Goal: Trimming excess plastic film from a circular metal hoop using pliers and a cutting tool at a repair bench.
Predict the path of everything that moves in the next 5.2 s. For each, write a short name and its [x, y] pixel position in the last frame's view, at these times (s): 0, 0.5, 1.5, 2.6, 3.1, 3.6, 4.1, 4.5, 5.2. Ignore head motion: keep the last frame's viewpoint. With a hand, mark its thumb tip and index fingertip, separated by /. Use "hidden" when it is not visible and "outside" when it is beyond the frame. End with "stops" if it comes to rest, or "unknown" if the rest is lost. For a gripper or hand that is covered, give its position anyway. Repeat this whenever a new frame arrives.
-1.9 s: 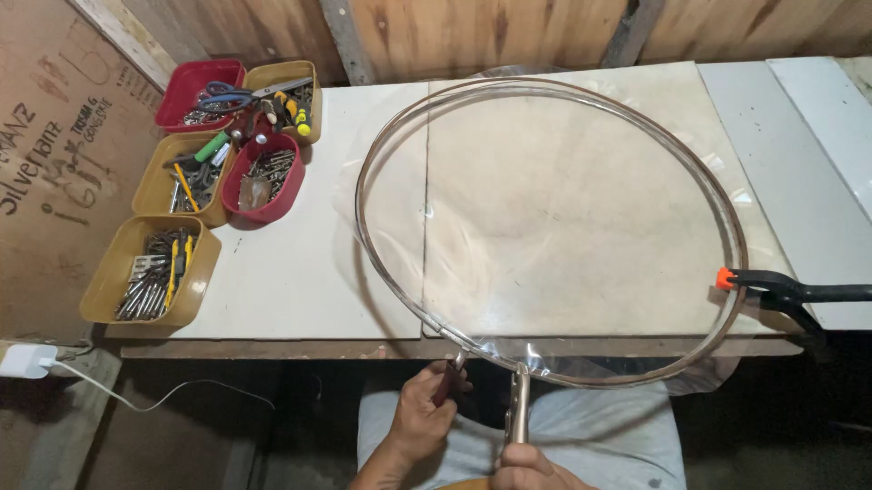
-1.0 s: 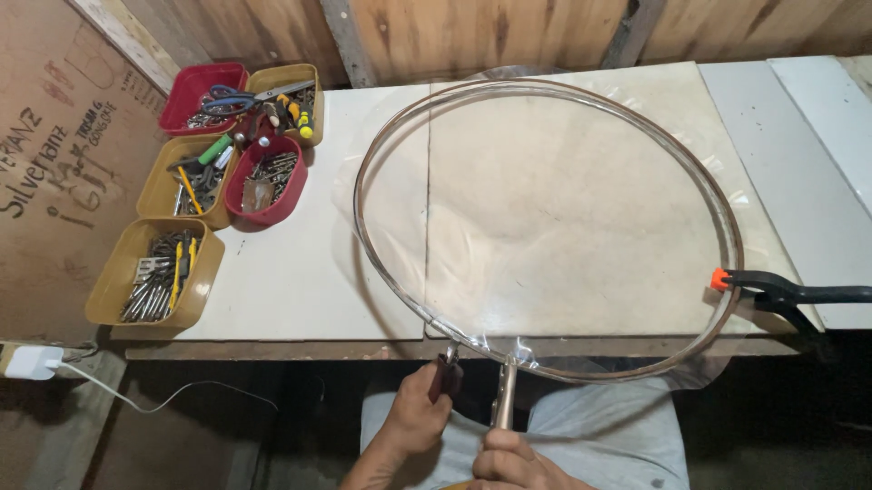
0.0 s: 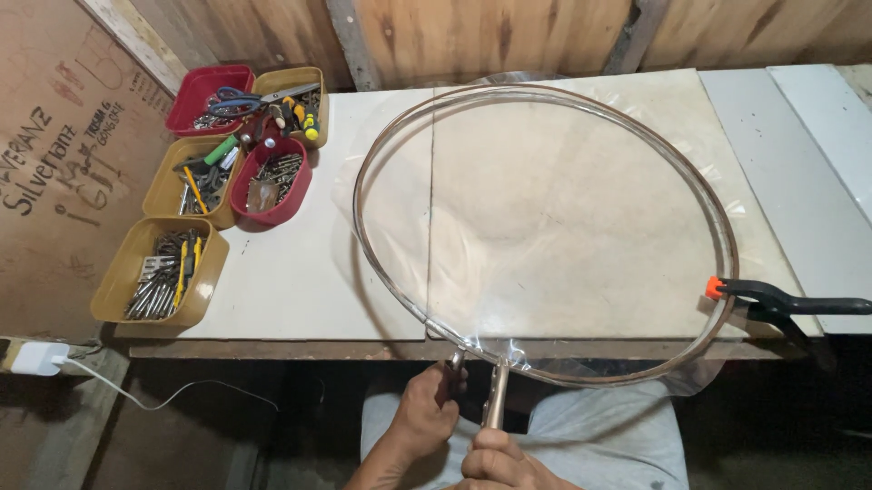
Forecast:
metal hoop with clear plastic film: [545, 234] [542, 234] [540, 234] [542, 235] [550, 228] [560, 226] [563, 227] [567, 225] [560, 235]
red-handled pliers: [451, 378] [444, 377] [455, 381] [463, 387] [457, 385] [437, 382] [433, 380] [432, 375] [446, 384]
left hand: [447, 401]/[467, 378] [442, 401]/[460, 388] [446, 407]/[465, 387] [453, 409]/[464, 399] [457, 418]/[474, 408] [431, 422]/[438, 415] [426, 428]/[430, 420] [429, 422]/[423, 416] [447, 404]/[462, 389]
right hand: [468, 481]/outside [434, 479]/[453, 487] [429, 486]/[443, 488] outside/[444, 487] [446, 478]/[453, 471] [451, 480]/[462, 482] [450, 482]/[463, 484] [447, 473]/[457, 480] outside

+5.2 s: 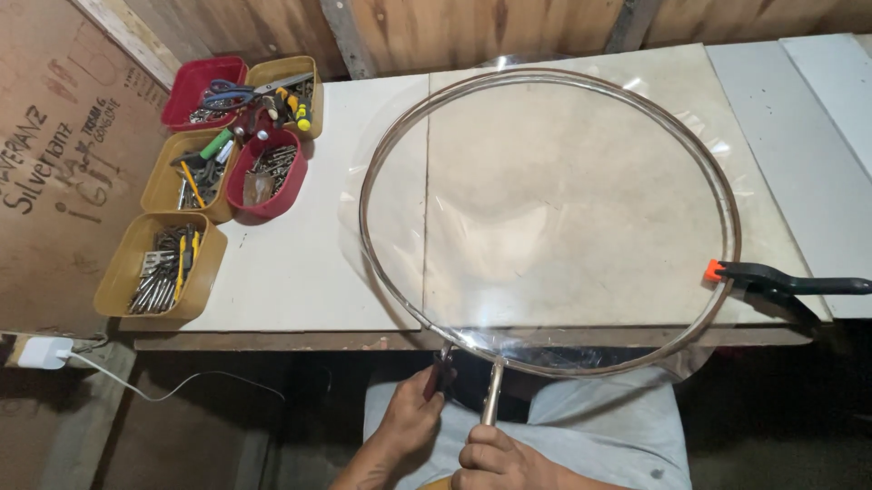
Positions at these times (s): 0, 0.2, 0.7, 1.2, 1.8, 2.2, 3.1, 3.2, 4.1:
silver locking pliers: [492, 402] [492, 401] [488, 401] [487, 400] [489, 403] [491, 404] [474, 386] stops
left hand: [440, 394]/[455, 379] [438, 393]/[456, 373] [434, 392]/[452, 371] [428, 395]/[449, 384] [433, 391]/[449, 383] [433, 397]/[443, 390] [437, 408]/[438, 403] [437, 404]/[441, 404] [438, 409]/[448, 406]
right hand: [459, 484]/[460, 483] [455, 480]/[457, 483] [442, 483]/[451, 489] [445, 485]/[450, 489] [451, 484]/[454, 486] [457, 488]/[451, 489] [432, 467]/[437, 473] [432, 466]/[438, 473] [433, 464]/[432, 469]

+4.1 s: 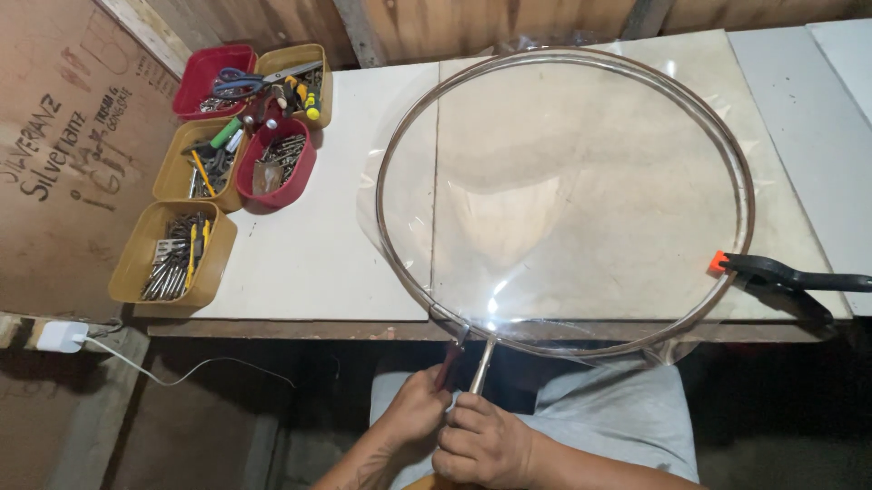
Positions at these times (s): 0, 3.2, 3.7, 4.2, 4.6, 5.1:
red-handled pliers: [450, 362] [467, 366] [467, 368] [463, 370] [462, 366] [443, 360]
left hand: [446, 398]/[455, 396] [467, 377]/[486, 364] [464, 388]/[477, 375] [464, 388]/[468, 385] [462, 392]/[478, 377] [445, 395]/[447, 397]

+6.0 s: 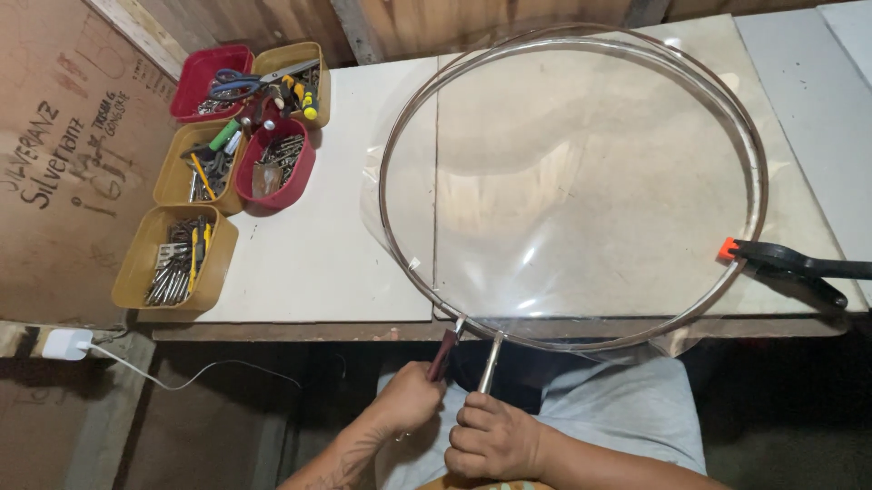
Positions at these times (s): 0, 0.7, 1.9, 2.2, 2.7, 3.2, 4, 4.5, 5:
metal hoop with clear plastic film: [572, 189] [571, 189] [564, 185] [559, 186] [547, 181] [545, 178] [549, 176] stops
red-handled pliers: [443, 355] [448, 358] [382, 317] [360, 272] stops
silver locking pliers: [488, 372] [487, 370] [486, 362] [479, 352] [467, 360] [455, 351] [476, 357] [504, 364] [511, 365]
left hand: [437, 387]/[434, 396] [437, 398]/[436, 399] [378, 351]/[375, 331] [391, 312]/[367, 297] [474, 364]/[467, 391] [461, 355]/[456, 378] [476, 417]/[483, 386] [499, 418]/[504, 398] [512, 423]/[511, 410]
right hand: [447, 450]/[453, 453] [448, 451]/[453, 452] [446, 434]/[453, 436] [441, 419]/[442, 419] [487, 419]/[486, 393] [536, 315]/[534, 328] [530, 299]/[540, 309] [530, 298]/[535, 310] [531, 298]/[534, 313]

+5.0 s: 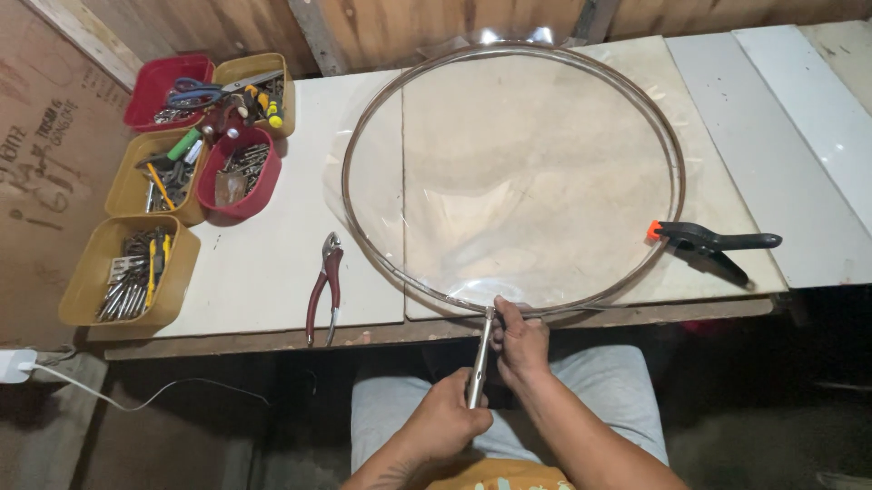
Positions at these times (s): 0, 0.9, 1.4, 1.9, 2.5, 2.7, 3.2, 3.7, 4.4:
metal hoop with clear plastic film: [512, 180] [514, 179] [515, 177] [518, 177] [518, 176] [517, 175] [512, 175] [501, 183] [500, 193]
red-handled pliers: [327, 283] [327, 283] [327, 283] [327, 283] [327, 283] [327, 283] [327, 283] [327, 283] [329, 308]
silver locking pliers: [480, 361] [483, 360] [478, 359] [482, 356] [480, 356] [478, 354] [465, 350] [461, 346] [463, 362]
left hand: [483, 416]/[482, 404] [485, 413]/[481, 407] [481, 411]/[475, 403] [485, 405]/[480, 400] [483, 402]/[481, 399] [481, 401]/[480, 400] [479, 379]/[464, 393] [423, 326]/[413, 339] [342, 324]/[336, 345]
right hand: [497, 298]/[500, 312] [498, 300]/[494, 319] [498, 302]/[504, 324] [497, 303]/[506, 328] [496, 302]/[501, 331] [499, 302]/[500, 330] [449, 457]/[453, 406] [423, 440]/[406, 437] [416, 450]/[415, 454]

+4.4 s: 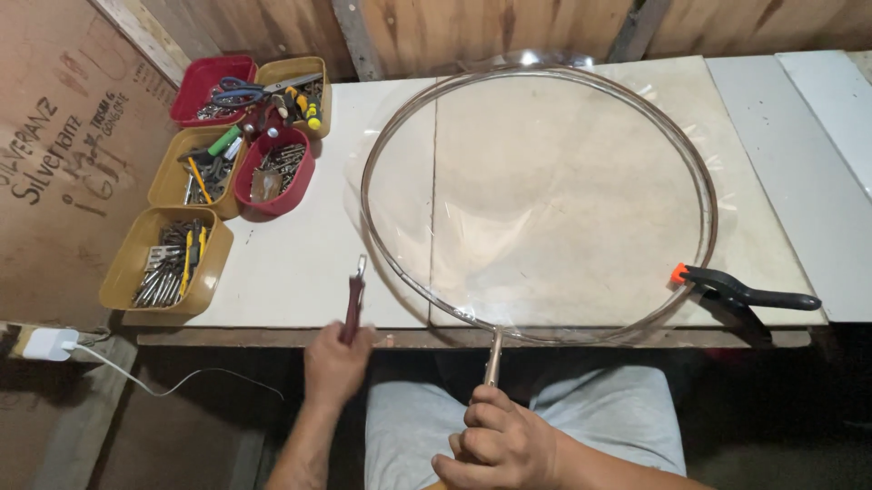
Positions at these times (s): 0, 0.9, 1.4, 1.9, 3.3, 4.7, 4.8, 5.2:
metal hoop with clear plastic film: [538, 203] [541, 222] stops
red-handled pliers: [353, 306] [431, 361] [427, 363] [421, 358] [433, 367] [449, 374] stops
silver locking pliers: [492, 369] [518, 393] [516, 393] [509, 390] [498, 390] [489, 389] stops
left hand: [365, 323]/[358, 344] [436, 388]/[455, 363] [425, 391]/[434, 366] [422, 384]/[433, 380] [433, 391]/[448, 373] [453, 391]/[458, 352] [454, 389]/[460, 353] [452, 392]/[462, 379]
right hand: [442, 454]/[440, 458] [516, 469]/outside [499, 464]/outside [497, 482]/outside [454, 485]/[480, 485] [441, 470]/[476, 480] stops

